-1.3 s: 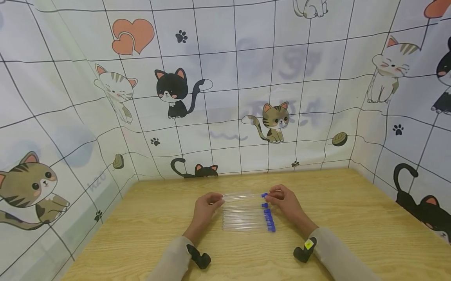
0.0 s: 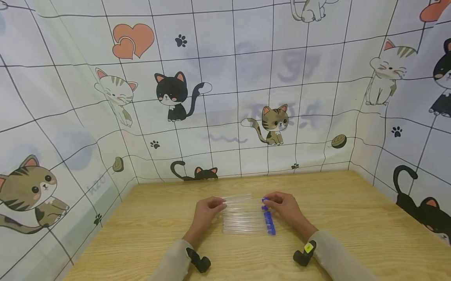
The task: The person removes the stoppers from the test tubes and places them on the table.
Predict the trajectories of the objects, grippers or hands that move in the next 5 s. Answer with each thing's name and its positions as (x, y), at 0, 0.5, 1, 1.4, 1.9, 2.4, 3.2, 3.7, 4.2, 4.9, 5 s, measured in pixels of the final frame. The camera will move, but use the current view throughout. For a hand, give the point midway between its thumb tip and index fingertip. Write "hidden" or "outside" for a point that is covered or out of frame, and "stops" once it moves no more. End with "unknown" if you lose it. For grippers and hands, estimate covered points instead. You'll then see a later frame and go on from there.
clear test tube: (244, 201) (244, 201) (243, 202) (243, 201) (243, 201) (243, 201) (243, 200) (234, 198) (235, 201) stops
blue stopper: (265, 201) (265, 200) (264, 202) (263, 202) (264, 202) (264, 201) (264, 199) (276, 196) (276, 198) stops
left hand: (228, 204) (228, 204) (227, 202) (225, 202) (225, 202) (225, 202) (224, 200) (218, 198) (218, 201) (219, 204) (219, 205)
right hand: (267, 201) (268, 200) (266, 202) (266, 203) (266, 202) (266, 202) (267, 198) (279, 194) (279, 199) stops

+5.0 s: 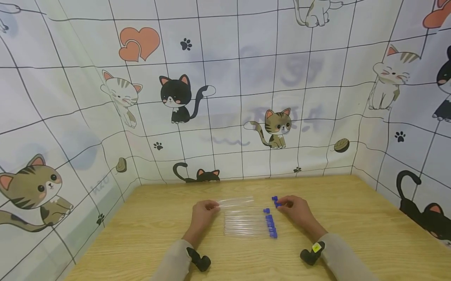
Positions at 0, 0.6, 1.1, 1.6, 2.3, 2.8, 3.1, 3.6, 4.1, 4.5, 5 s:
blue stopper: (275, 198) (275, 198) (275, 198) (272, 195) (260, 191) stops
blue stopper: (266, 211) (266, 211) (266, 211) (266, 211) (266, 211) (266, 211) (267, 210) (266, 210) (267, 203) stops
right hand: (281, 206) (282, 204) (282, 199) (279, 201) (274, 207) (273, 210) (273, 210) (272, 211) (273, 205) stops

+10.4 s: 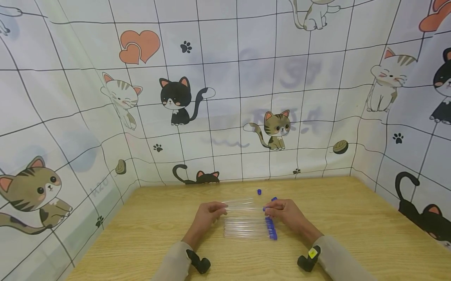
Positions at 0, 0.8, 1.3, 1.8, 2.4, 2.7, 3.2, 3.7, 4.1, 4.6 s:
clear test tube: (245, 209) (237, 206) (232, 204) (234, 208) (235, 210) stops
blue stopper: (266, 209) (270, 199) (282, 198) (281, 204) (279, 209) stops
right hand: (268, 210) (274, 199) (285, 198) (283, 205) (282, 210) (282, 210) (282, 210) (282, 209) (282, 208) (283, 204)

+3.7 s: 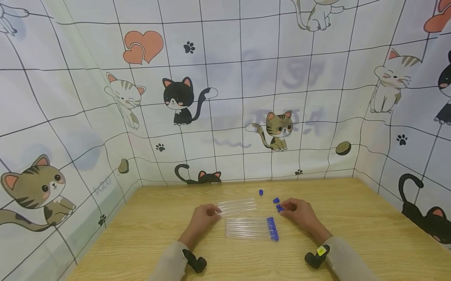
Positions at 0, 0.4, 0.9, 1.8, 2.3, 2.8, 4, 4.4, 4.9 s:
left hand: (223, 215) (223, 214) (223, 212) (230, 214) (233, 218) stops
right hand: (284, 210) (284, 209) (285, 205) (275, 212) (273, 217) (272, 218) (272, 216) stops

